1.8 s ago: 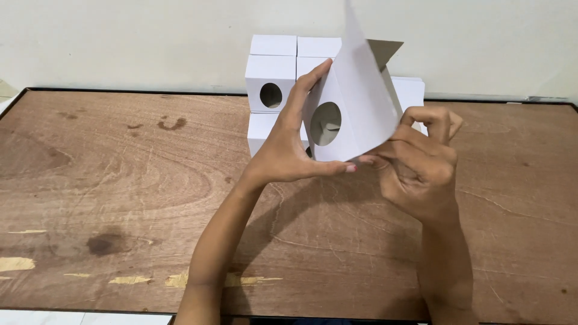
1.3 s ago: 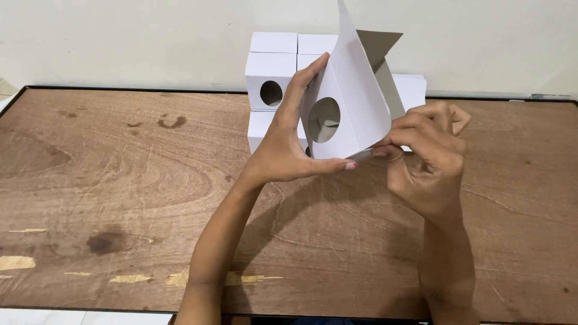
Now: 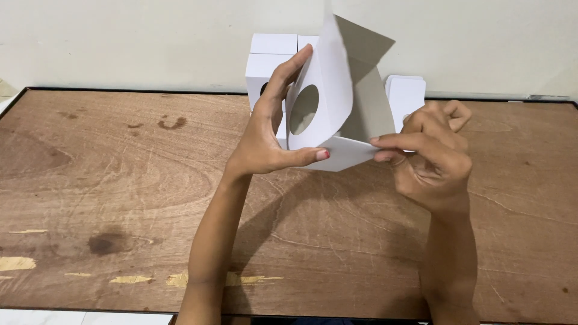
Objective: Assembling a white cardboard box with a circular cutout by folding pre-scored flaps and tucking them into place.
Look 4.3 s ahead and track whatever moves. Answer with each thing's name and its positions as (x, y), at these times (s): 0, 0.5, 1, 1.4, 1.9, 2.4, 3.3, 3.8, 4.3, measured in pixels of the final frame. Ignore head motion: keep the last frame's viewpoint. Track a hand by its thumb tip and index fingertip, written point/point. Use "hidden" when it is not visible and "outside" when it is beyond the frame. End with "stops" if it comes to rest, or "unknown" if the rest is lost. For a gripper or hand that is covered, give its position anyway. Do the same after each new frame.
white cardboard box with circular cutout: (336, 110) (348, 117) (355, 119) (352, 159) (335, 162) (346, 144) (345, 141) (333, 129) (327, 122)
left hand: (326, 153)/(306, 50) (348, 166)/(336, 68) (355, 166)/(345, 71) (321, 178)/(359, 105) (311, 175)/(355, 111) (315, 141)/(346, 92) (308, 135)/(350, 75) (277, 105)/(331, 63) (264, 98)/(319, 55)
right hand: (372, 142)/(377, 143) (371, 147)/(380, 152) (364, 146)/(368, 159) (397, 114)/(422, 78) (374, 139)/(369, 131) (387, 110)/(388, 122) (411, 107)/(415, 100) (392, 116)/(395, 122) (390, 123)/(389, 128)

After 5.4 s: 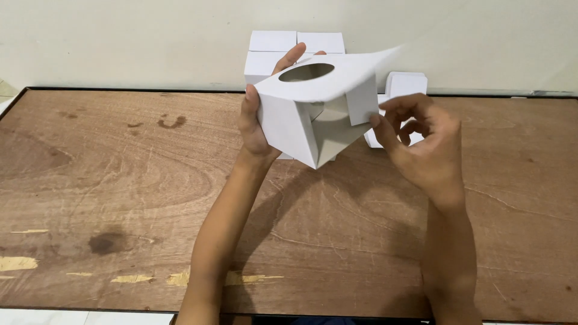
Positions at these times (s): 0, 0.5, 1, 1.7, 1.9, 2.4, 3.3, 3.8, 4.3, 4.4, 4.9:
white cardboard box with circular cutout: (316, 110) (365, 119) (360, 139) (357, 154) (347, 146) (356, 136) (363, 132) (372, 94) (322, 83) (329, 92) (346, 104)
left hand: (251, 86)/(303, 47) (311, 81)/(352, 90) (321, 157)/(326, 76) (328, 160)/(343, 98) (326, 149)/(334, 91) (321, 141)/(328, 101) (326, 153)/(337, 113) (312, 117)/(307, 49) (314, 130)/(286, 60) (324, 147)/(299, 67) (337, 169)/(329, 102)
right hand: (373, 116)/(382, 111) (383, 158)/(438, 60) (389, 189)/(424, 64) (393, 120)/(394, 126) (413, 164)/(382, 110) (379, 171)/(379, 133) (384, 170)/(391, 143) (380, 128)/(378, 117) (363, 172)/(385, 119) (390, 137)/(398, 103) (399, 135)/(410, 129)

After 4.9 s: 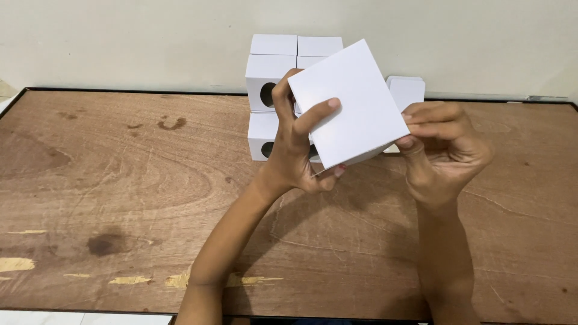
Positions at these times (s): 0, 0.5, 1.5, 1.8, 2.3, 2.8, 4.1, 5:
white cardboard box with circular cutout: (348, 107) (344, 106) (332, 107) (325, 106) (323, 108) (319, 105) (344, 115) (354, 93)
left hand: (339, 171)/(332, 105) (342, 165)/(323, 102) (343, 171)/(305, 113) (321, 154)/(284, 94) (304, 147)/(272, 89) (290, 136)/(265, 84) (331, 140)/(320, 79) (353, 127)/(326, 76)
right hand: (400, 137)/(411, 131) (397, 127)/(403, 115) (385, 128)/(389, 124) (380, 122)/(383, 114) (373, 118)/(373, 117) (382, 113)/(377, 113) (391, 114)/(387, 104) (342, 144)/(406, 61)

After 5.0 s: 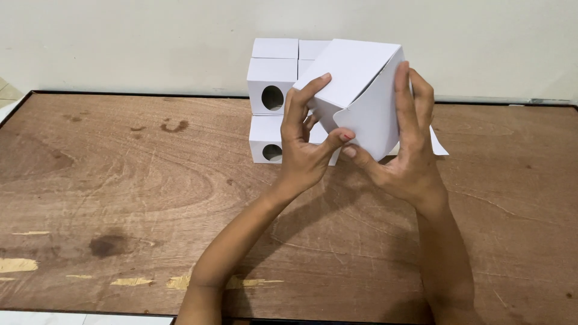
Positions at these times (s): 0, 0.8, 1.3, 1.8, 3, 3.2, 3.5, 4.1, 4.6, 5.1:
white cardboard box with circular cutout: (354, 97) (356, 90) (339, 93) (348, 104) (315, 104) (313, 104) (315, 102) (319, 103) (328, 106) (328, 106)
left hand: (352, 131)/(326, 80) (346, 121)/(325, 84) (339, 128)/(289, 78) (342, 142)/(306, 89) (339, 136)/(273, 102) (334, 130)/(267, 98) (328, 121)/(268, 94) (331, 114)/(276, 90) (332, 119)/(289, 83) (329, 119)/(287, 85)
right hand: (342, 148)/(405, 66) (374, 132)/(379, 98) (366, 126)/(383, 99) (385, 147)/(399, 128) (366, 124)/(371, 123) (363, 132)/(367, 120) (360, 122)/(367, 117) (343, 135)/(365, 105) (381, 125)/(388, 100) (380, 126)/(383, 106)

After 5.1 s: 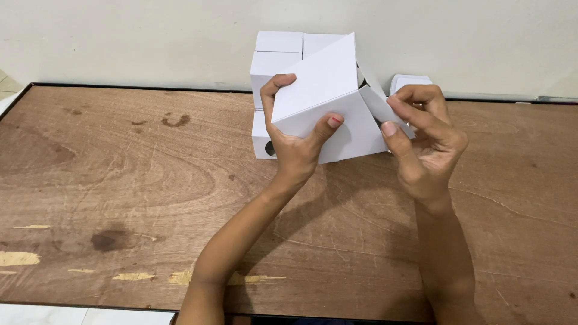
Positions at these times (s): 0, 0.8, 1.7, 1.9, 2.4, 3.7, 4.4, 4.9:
white cardboard box with circular cutout: (334, 102) (319, 96) (416, 92) (390, 111) (392, 113) (386, 101) (308, 99) (277, 112)
left hand: (336, 115)/(292, 80) (318, 134)/(273, 101) (384, 162)/(364, 104) (369, 168)/(358, 91) (369, 172)/(359, 86) (370, 151)/(320, 57) (287, 123)/(270, 81) (265, 132)/(252, 103)
right hand: (387, 123)/(391, 103) (384, 121)/(393, 98) (488, 75)/(421, 52) (446, 89)/(383, 77) (445, 85)/(393, 79) (440, 94)/(421, 70) (326, 120)/(336, 79) (297, 131)/(304, 102)

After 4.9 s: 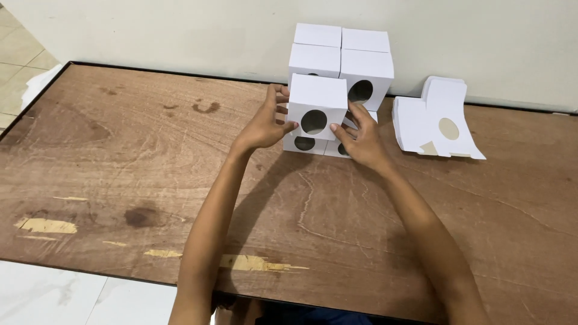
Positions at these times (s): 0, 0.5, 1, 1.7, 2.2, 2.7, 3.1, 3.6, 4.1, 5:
flat white cardboard box blank: (439, 122) (439, 122) (439, 122) (439, 122) (439, 122) (439, 122) (439, 122) (439, 122) (439, 122) (461, 116)
left hand: (298, 126)/(289, 96) (294, 121)/(286, 94) (292, 125)/(287, 90) (290, 130)/(290, 91) (289, 131)/(289, 91) (291, 133)/(283, 91) (314, 96)/(310, 81) (416, 136)/(419, 131) (395, 152)/(403, 139) (410, 139)/(420, 138)
right hand: (331, 127)/(340, 99) (331, 129)/(340, 102) (332, 125)/(340, 100) (328, 138)/(341, 95) (327, 137)/(341, 99) (327, 137)/(344, 98) (359, 124)/(360, 116) (426, 127)/(428, 123) (431, 143)/(438, 142) (470, 141)/(477, 150)

